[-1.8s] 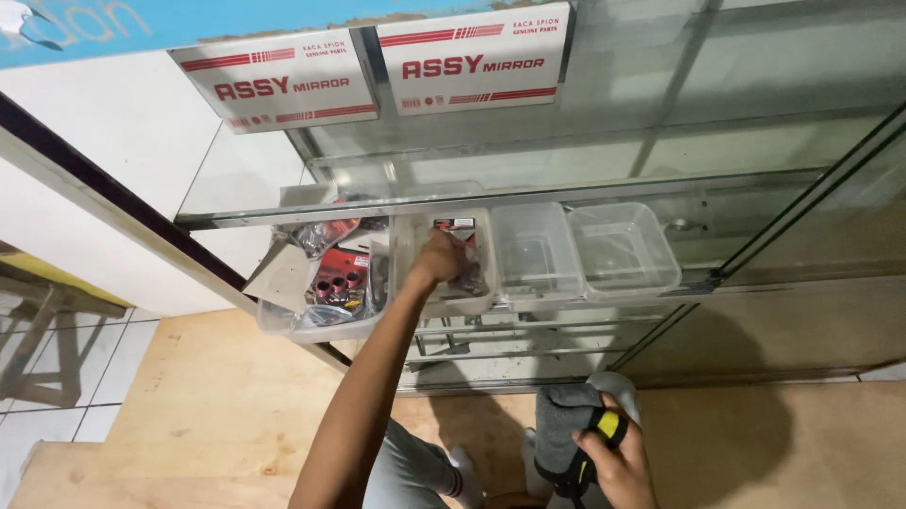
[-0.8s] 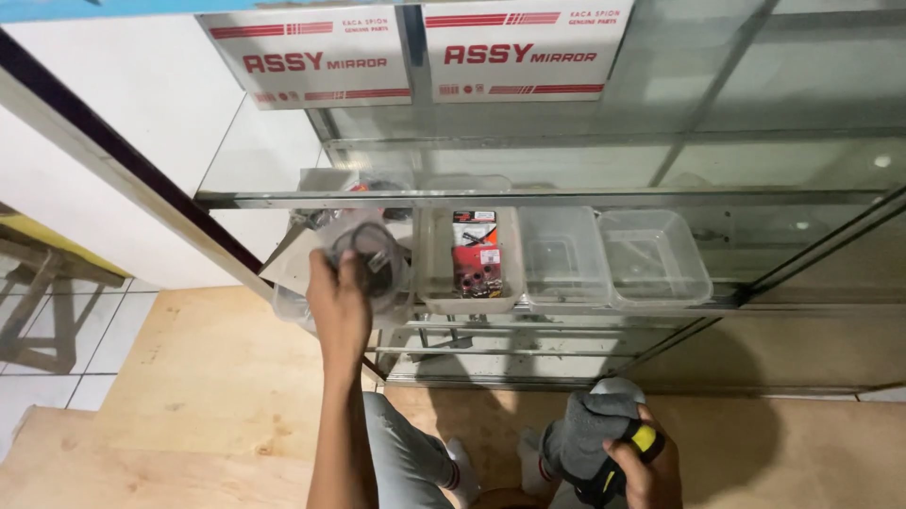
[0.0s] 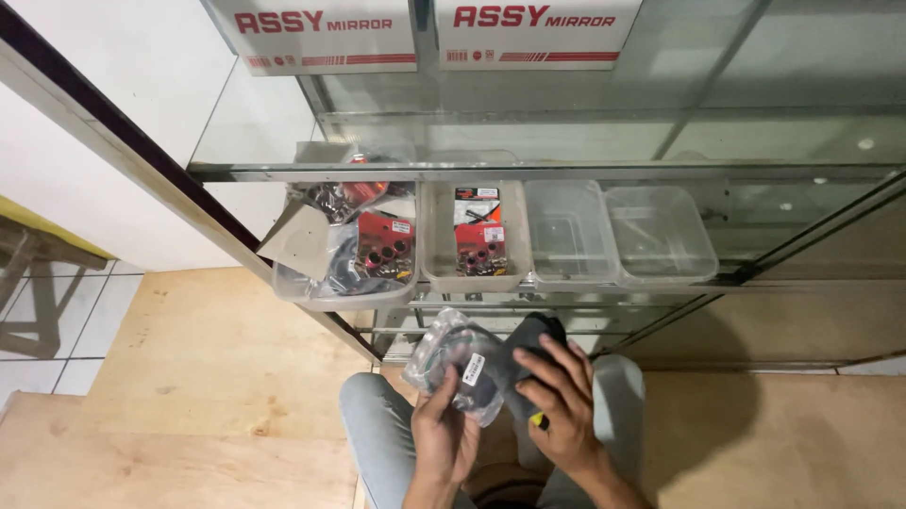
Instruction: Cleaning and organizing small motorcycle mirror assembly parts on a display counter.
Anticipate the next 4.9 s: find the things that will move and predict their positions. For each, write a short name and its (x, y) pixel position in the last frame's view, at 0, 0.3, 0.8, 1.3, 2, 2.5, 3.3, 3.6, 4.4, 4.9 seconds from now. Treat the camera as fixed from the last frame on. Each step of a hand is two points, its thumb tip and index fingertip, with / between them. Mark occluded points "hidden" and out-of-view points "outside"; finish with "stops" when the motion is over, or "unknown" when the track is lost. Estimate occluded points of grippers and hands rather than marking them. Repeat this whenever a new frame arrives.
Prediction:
black ring-shaped part in clear plastic bag: (457, 368) (446, 361) (467, 363) (476, 369) (481, 374) (486, 372) (470, 366) stops
grey and yellow cleaning cloth: (527, 365) (490, 428) (494, 399) (497, 386) (481, 432) (479, 425) (540, 362) (481, 434) (540, 365) (529, 386)
left hand: (447, 374)/(456, 351) (436, 369)/(453, 363) (415, 372)/(469, 347) (422, 367)/(485, 346) (406, 367)/(464, 346) (412, 361)/(490, 338) (434, 355)/(470, 331) (410, 357)/(454, 333) (410, 366)/(454, 318) (409, 361)/(456, 320)
right hand: (518, 388)/(519, 381) (486, 467)/(489, 464) (490, 435)/(476, 413) (502, 418)/(493, 385) (501, 466)/(473, 422) (499, 460)/(472, 414) (545, 395)/(533, 335) (500, 465)/(470, 415) (543, 388)/(543, 336) (534, 420)/(518, 374)

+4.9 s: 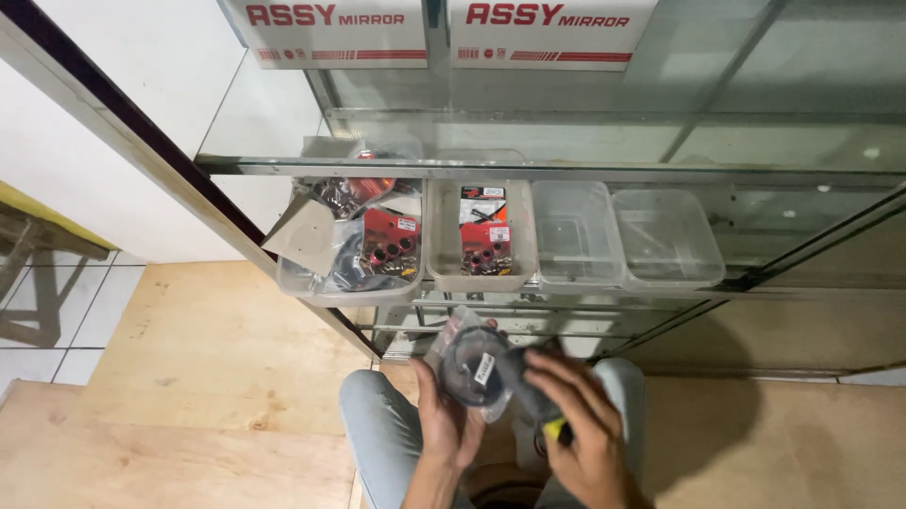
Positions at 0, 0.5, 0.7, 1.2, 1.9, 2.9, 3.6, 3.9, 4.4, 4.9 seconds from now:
black ring-shaped part in clear plastic bag: (471, 365) (480, 367) (479, 361) (491, 373) (476, 365) (499, 399) (481, 350) (470, 340) (471, 341) (494, 360)
grey and yellow cleaning cloth: (532, 387) (537, 365) (507, 362) (524, 348) (478, 429) (564, 333) (549, 373) (557, 413) (553, 394) (564, 351)
left hand: (412, 361)/(459, 321) (412, 356)/(477, 325) (421, 357)/(493, 334) (426, 357)/(500, 332) (415, 346)/(480, 327) (490, 425)/(499, 380) (488, 376)/(483, 335) (473, 362)/(473, 315) (474, 368)/(463, 307) (481, 398)/(488, 341)
right hand: (537, 421)/(522, 375) (541, 390)/(527, 347) (501, 398)/(486, 359) (507, 378)/(503, 341) (495, 450)/(487, 398) (558, 345)/(558, 322) (557, 374)/(554, 350) (565, 418)/(573, 384) (553, 405)/(538, 362) (561, 356)/(552, 327)

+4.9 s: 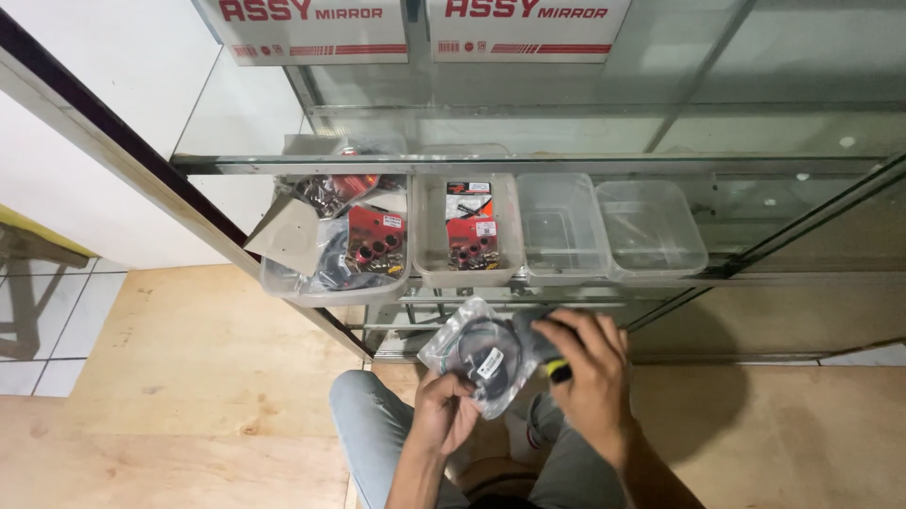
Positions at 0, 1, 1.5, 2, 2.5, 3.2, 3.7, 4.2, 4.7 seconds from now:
black ring-shaped part in clear plastic bag: (481, 355) (489, 389) (490, 391) (462, 350) (453, 350) (456, 362) (473, 366) (477, 370) (486, 372)
grey and yellow cleaning cloth: (549, 344) (518, 358) (524, 352) (479, 389) (488, 373) (546, 321) (556, 325) (545, 324) (537, 324)
left hand: (469, 394)/(475, 336) (485, 423)/(496, 401) (478, 421)/(490, 380) (418, 353)/(449, 317) (424, 354)/(466, 327) (419, 364)/(451, 323) (439, 365)/(466, 327) (404, 356)/(475, 326) (418, 355)/(484, 320)
right hand: (547, 349)/(537, 321) (495, 394)/(491, 372) (498, 377)/(502, 358) (480, 421)/(459, 387) (497, 409)/(472, 371) (554, 329)/(558, 292) (560, 329)/(579, 290) (552, 355)/(530, 324) (513, 344)/(511, 330)

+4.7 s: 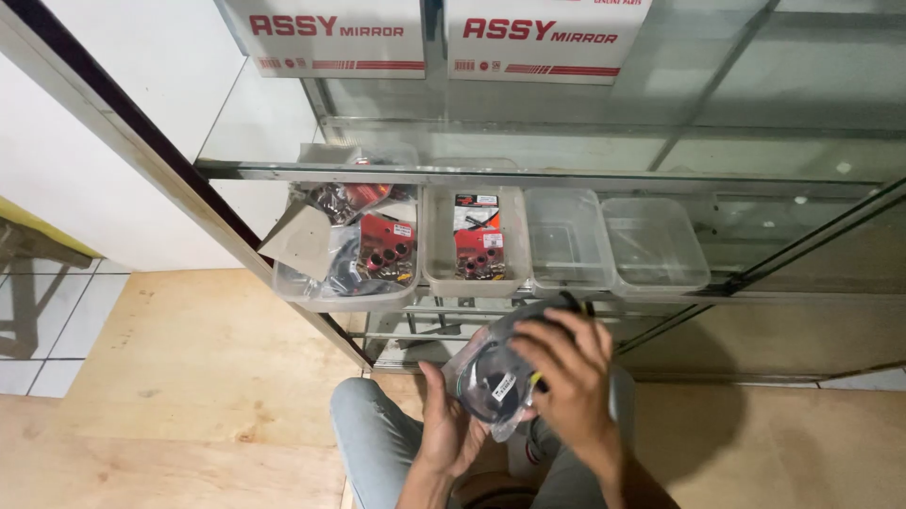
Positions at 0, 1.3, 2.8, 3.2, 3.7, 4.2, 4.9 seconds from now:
black ring-shaped part in clear plastic bag: (490, 380) (460, 365) (490, 393) (492, 397) (463, 376) (444, 366) (453, 367)
grey and yellow cleaning cloth: (541, 334) (525, 370) (527, 369) (534, 366) (491, 443) (514, 397) (519, 417)
left hand: (423, 362)/(488, 329) (420, 361)/(461, 325) (422, 360)/(501, 341) (430, 361)/(492, 346) (420, 351)/(459, 325) (458, 375)/(447, 332) (457, 375)/(451, 334)
right hand: (517, 353)/(515, 339) (520, 392)/(508, 370) (528, 392)/(504, 369) (529, 389)/(513, 359) (511, 469)/(477, 439) (515, 401)/(514, 380) (514, 433)/(520, 398)

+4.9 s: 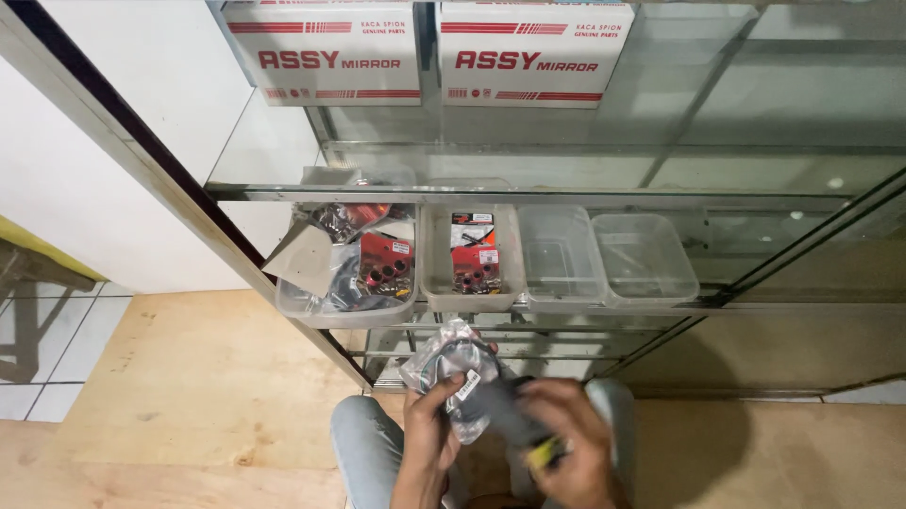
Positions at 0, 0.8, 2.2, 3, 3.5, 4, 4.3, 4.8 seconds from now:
black ring-shaped part in clear plastic bag: (456, 376) (474, 396) (465, 393) (466, 379) (475, 380) (476, 381) (480, 396) (489, 412)
grey and yellow cleaning cloth: (520, 423) (502, 393) (513, 410) (531, 390) (499, 444) (476, 442) (500, 386) (515, 386)
left hand: (460, 383)/(454, 344) (404, 363)/(457, 344) (427, 358)/(465, 339) (386, 368)/(458, 335) (396, 373)/(465, 355) (399, 377)/(454, 361) (422, 360)/(497, 355) (437, 352)/(465, 401)
right hand: (514, 439)/(520, 405) (483, 420)/(485, 410) (518, 436)/(503, 409) (532, 419)/(528, 370) (501, 472)/(482, 438) (498, 486)/(466, 426) (518, 425)/(503, 361) (525, 417)/(482, 381)

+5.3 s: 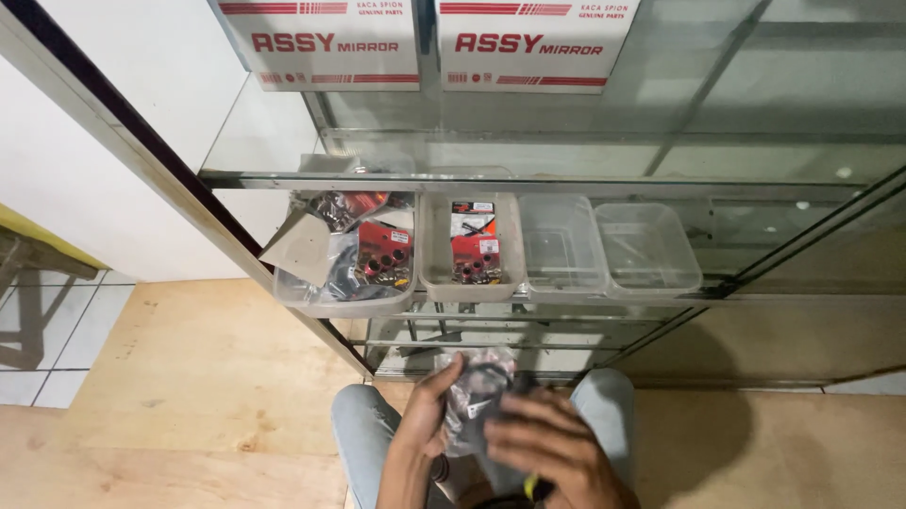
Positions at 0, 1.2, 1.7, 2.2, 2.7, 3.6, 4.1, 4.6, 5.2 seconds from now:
black ring-shaped part in clear plastic bag: (476, 393) (453, 370) (445, 369) (472, 396) (488, 411) (473, 387) (449, 368) (448, 363) (484, 403)
grey and yellow cleaning cloth: (507, 427) (512, 405) (511, 406) (524, 422) (521, 376) (509, 387) (511, 396) (485, 437) (550, 416)
left hand: (456, 360)/(477, 368) (413, 355)/(456, 321) (397, 359)/(443, 319) (469, 445)/(486, 374) (493, 448)/(502, 356) (477, 423)/(485, 337) (464, 406)/(456, 363) (455, 402)/(453, 372) (482, 442)/(480, 359)
right hand: (518, 505)/(489, 452) (521, 410)/(522, 403) (515, 409)/(516, 404) (523, 465)/(520, 456) (508, 409)/(505, 389) (503, 407)/(492, 377) (520, 402)/(510, 378) (502, 461)/(497, 395) (563, 419)/(539, 372)

